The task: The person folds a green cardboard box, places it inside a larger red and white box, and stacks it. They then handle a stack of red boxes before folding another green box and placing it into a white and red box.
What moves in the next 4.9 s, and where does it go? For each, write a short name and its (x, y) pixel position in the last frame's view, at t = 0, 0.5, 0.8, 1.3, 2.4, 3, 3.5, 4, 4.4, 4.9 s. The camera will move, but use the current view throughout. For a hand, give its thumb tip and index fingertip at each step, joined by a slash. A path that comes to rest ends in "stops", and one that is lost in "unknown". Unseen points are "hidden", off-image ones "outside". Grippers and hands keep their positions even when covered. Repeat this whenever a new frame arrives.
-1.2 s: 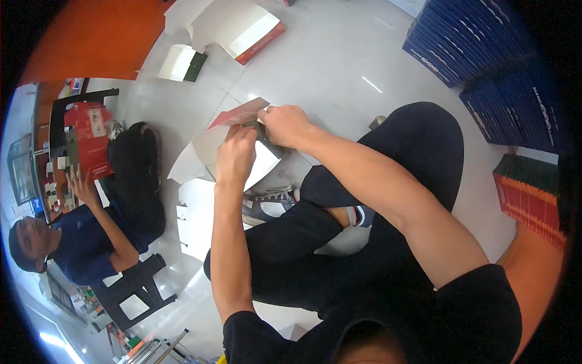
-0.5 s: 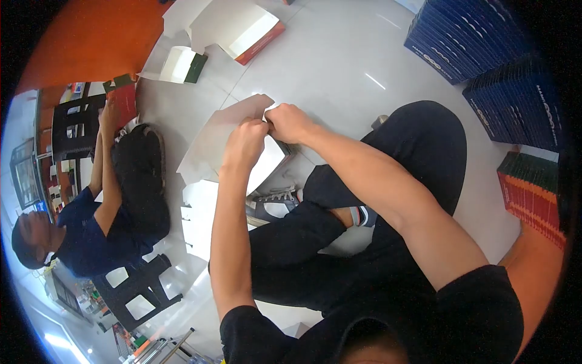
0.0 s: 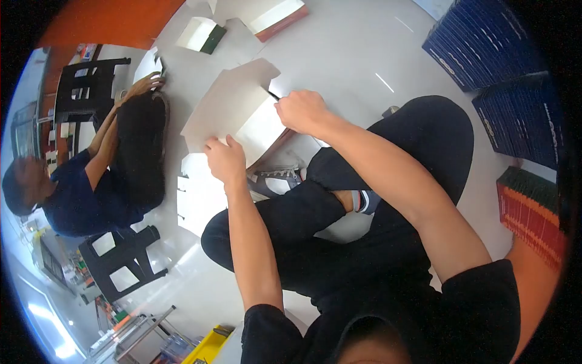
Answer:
red and green cardboard box with white inside: (247, 123) (250, 121) (254, 120) (254, 120) (265, 116) (265, 119) (278, 137) (282, 130) (276, 134) (267, 137)
red and green cardboard box with white inside: (271, 15) (271, 15) (271, 15) (271, 15) (289, 13) (225, 101) (255, 112) (251, 111) (249, 114) (236, 117)
left hand: (225, 140)/(217, 140) (230, 144)/(225, 141) (233, 145)/(228, 142) (233, 143)/(227, 138) (243, 135)/(233, 131) (233, 126)/(226, 126) (235, 118)/(234, 118) (239, 137)/(228, 133) (228, 139)/(224, 135) (239, 111)/(223, 106)
right hand: (275, 107)/(287, 109) (289, 108)/(291, 110) (278, 93)/(285, 94) (287, 96)/(287, 97) (312, 35)/(310, 27) (279, 129)/(275, 123) (283, 110)/(275, 91) (284, 102)/(278, 82) (279, 106)/(280, 83) (267, 115)/(272, 105)

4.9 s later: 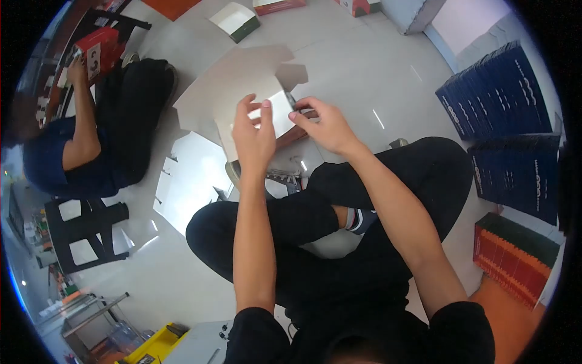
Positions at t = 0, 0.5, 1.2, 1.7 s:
red and green cardboard box with white inside: (284, 136) (262, 124) (273, 129) (274, 134)
red and green cardboard box with white inside: (259, 107) (258, 97) (262, 94) (251, 99)
left hand: (266, 102)/(248, 93) (278, 112)/(270, 97) (260, 92)/(273, 89) (272, 97)/(285, 92)
right hand: (291, 114)/(295, 107) (289, 103)/(286, 94) (289, 103)/(280, 95) (291, 98)/(283, 91)

